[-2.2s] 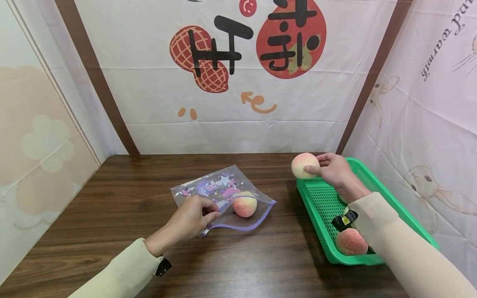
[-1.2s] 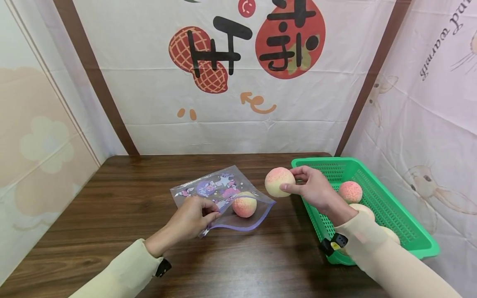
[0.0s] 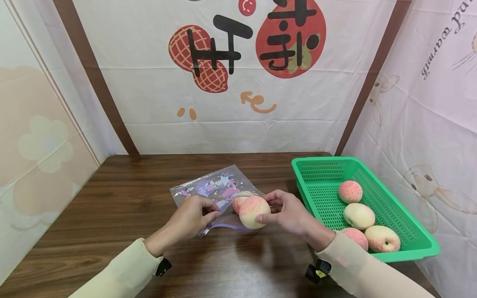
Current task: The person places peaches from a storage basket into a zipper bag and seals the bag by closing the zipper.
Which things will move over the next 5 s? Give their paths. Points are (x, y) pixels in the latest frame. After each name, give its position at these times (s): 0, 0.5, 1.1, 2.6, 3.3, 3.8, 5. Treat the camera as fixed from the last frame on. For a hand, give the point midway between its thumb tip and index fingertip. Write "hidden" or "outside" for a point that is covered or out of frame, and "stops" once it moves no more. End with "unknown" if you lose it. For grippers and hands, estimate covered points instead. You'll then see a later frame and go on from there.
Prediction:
yellow peach with pink blush: (254, 212) (245, 215) (238, 214) (228, 204) (222, 201) stops
right hand: (250, 208) (241, 213) (232, 213) (218, 209) (227, 206) (239, 201) (282, 166)

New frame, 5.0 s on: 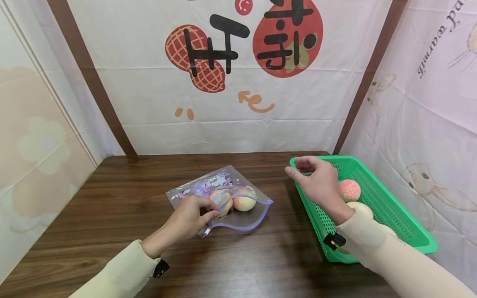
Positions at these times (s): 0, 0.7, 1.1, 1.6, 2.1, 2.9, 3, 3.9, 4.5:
pink peach: (349, 190) (349, 190) (349, 190) (349, 190) (349, 190) (347, 191) (346, 191) (344, 190) (338, 185)
right hand: (280, 166) (305, 160) (315, 160) (324, 162) (333, 170) (338, 181) (338, 182) (336, 185) (331, 181)

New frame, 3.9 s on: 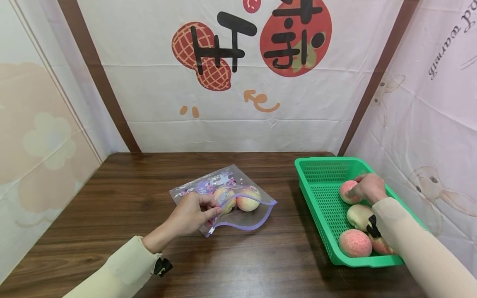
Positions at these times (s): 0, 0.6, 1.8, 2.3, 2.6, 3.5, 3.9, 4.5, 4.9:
pink peach: (351, 192) (345, 187) (333, 174) (323, 175) (316, 178) (298, 187) (289, 193) (276, 199) (267, 205)
right hand: (342, 187) (337, 182) (325, 170) (316, 171) (309, 173) (292, 182) (283, 187) (270, 194) (260, 200)

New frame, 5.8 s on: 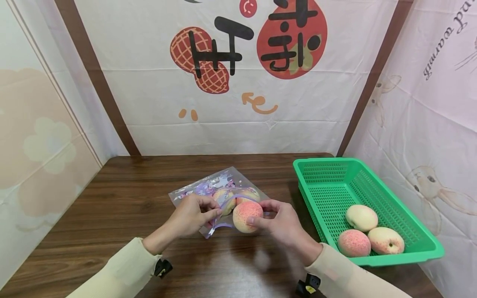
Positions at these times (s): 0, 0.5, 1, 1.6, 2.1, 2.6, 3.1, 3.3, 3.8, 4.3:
pink peach: (247, 216) (242, 214) (234, 214) (229, 210) (226, 205) hidden hidden hidden hidden hidden
right hand: (242, 211) (236, 210) (227, 212) (218, 211) (213, 211) (210, 210) (211, 213) (219, 211) (233, 213) (246, 201)

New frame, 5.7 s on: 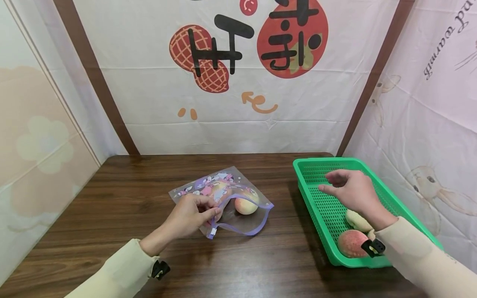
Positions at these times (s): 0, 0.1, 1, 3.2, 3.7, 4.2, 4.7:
pale yellow peach: (361, 219) (361, 219) (361, 219) (362, 217) (356, 208) (348, 197) (336, 192)
right hand: (311, 183) (316, 182) (342, 191) (350, 212) (347, 201) (341, 191) (330, 187)

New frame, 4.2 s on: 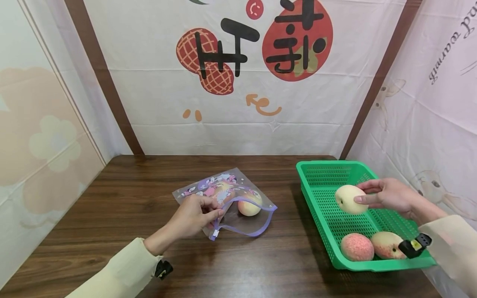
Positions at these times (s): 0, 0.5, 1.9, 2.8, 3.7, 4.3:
pale yellow peach: (352, 199) (339, 195) (297, 204) (282, 214) (267, 225) (258, 225)
right hand: (345, 194) (334, 190) (292, 200) (277, 210) (262, 221) (253, 222)

